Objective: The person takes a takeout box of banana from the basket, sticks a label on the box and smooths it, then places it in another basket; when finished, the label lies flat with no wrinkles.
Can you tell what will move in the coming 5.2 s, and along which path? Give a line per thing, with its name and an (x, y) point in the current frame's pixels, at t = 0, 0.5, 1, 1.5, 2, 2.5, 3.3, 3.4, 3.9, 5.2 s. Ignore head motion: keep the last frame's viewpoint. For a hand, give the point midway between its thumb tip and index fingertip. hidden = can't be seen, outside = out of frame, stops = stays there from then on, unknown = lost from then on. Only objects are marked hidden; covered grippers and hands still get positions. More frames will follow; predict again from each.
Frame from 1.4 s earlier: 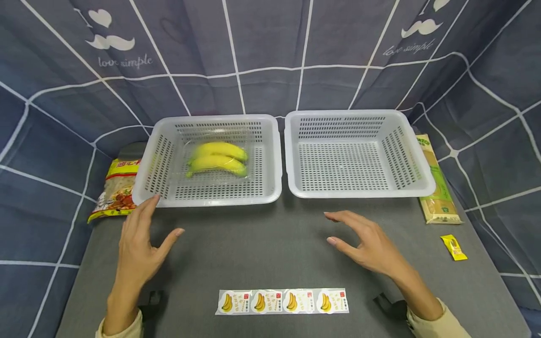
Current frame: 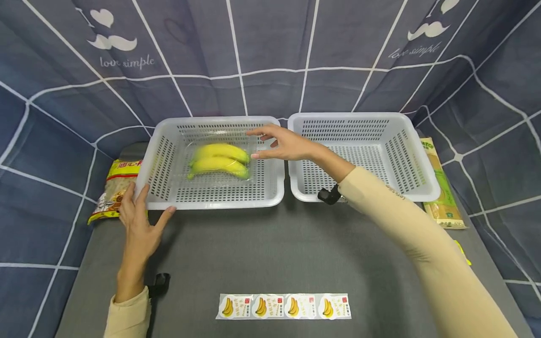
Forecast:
clear plastic box of bananas: (219, 160) (219, 160) (218, 160) (218, 160) (220, 160) (220, 161) (213, 151) (214, 149) (236, 176) (280, 251)
right hand: (247, 144) (235, 141) (231, 149) (231, 148) (233, 144) (234, 140) (241, 130) (244, 129) (279, 152) (315, 237)

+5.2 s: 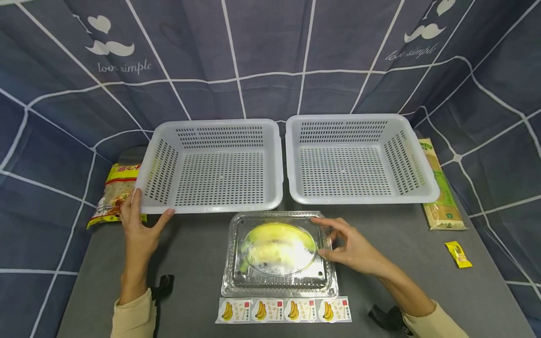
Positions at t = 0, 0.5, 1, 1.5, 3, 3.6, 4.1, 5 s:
strip of banana labels: (283, 310) (283, 310) (283, 310) (283, 310) (283, 309) (278, 315) (277, 302) (280, 228)
single banana label sticker: (299, 310) (299, 310) (299, 310) (299, 310) (299, 310) (293, 311) (290, 305) (291, 243)
left hand: (149, 202) (150, 202) (150, 201) (147, 202) (232, 311) (225, 325) (226, 288) (216, 218)
right hand: (314, 239) (311, 234) (311, 235) (311, 236) (332, 248) (336, 235) (311, 240) (294, 243)

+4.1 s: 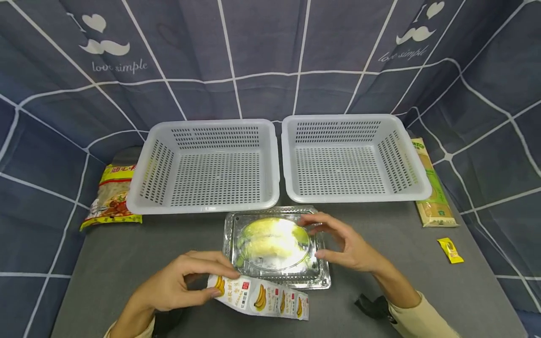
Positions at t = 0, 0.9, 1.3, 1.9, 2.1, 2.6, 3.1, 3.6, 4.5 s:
strip of banana labels: (275, 300) (276, 227) (271, 215) (270, 212) (267, 212) (269, 209) (270, 208) (270, 210) (277, 215)
single banana label sticker: (287, 302) (288, 242) (286, 220) (285, 219) (281, 221) (280, 218) (280, 217) (280, 223) (264, 228)
left hand: (224, 288) (213, 218) (214, 204) (235, 218) (253, 233) (258, 235) (260, 232) (261, 235) (242, 246)
right hand: (307, 238) (290, 241) (290, 217) (287, 214) (283, 216) (282, 213) (280, 208) (278, 212) (285, 214)

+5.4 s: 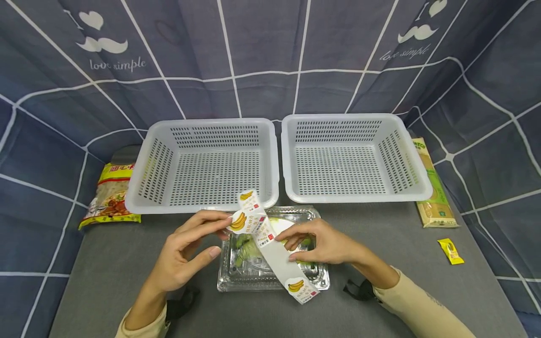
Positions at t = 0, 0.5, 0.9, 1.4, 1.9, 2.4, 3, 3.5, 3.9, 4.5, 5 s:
strip of banana labels: (269, 246) (278, 234) (284, 243) (279, 289) (286, 322) (284, 330) (285, 323) (278, 306) stops
single banana label sticker: (245, 223) (242, 221) (238, 214) (238, 214) (240, 215) (243, 217) (241, 217) (243, 218) (242, 218) (253, 233) (269, 249)
left hand: (221, 239) (219, 237) (210, 228) (208, 226) (212, 227) (214, 228) (213, 228) (216, 229) (215, 229) (224, 234) (249, 242)
right hand: (281, 256) (285, 238) (287, 239) (281, 283) (285, 316) (285, 333) (287, 319) (292, 304) (298, 266) (285, 258) (286, 255)

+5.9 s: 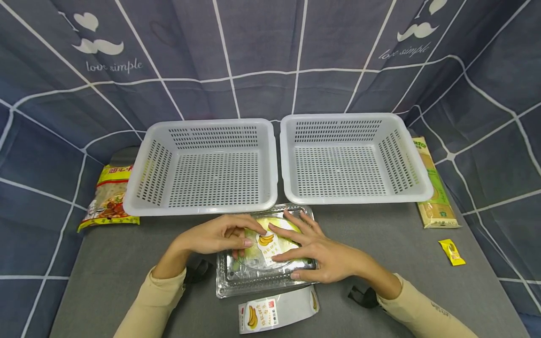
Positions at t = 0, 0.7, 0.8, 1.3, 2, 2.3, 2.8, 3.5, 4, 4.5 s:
left hand: (255, 241) (255, 244) (254, 244) (254, 243) (254, 244) (243, 243) (204, 246) (220, 246) (224, 242) (225, 239)

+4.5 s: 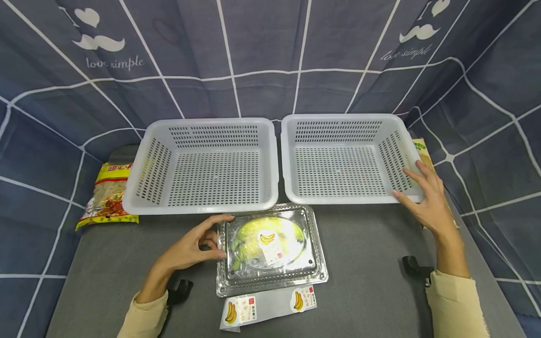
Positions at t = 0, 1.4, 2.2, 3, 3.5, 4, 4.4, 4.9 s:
clear plastic box of bananas: (270, 249) (264, 252) (267, 261) (268, 236) (295, 180) (304, 161) (329, 148) (344, 150)
single banana label sticker: (270, 247) (265, 253) (269, 262) (269, 235) (295, 178) (305, 157) (333, 143) (351, 146)
left hand: (225, 238) (220, 239) (222, 243) (215, 213) (244, 158) (259, 141) (291, 125) (314, 128)

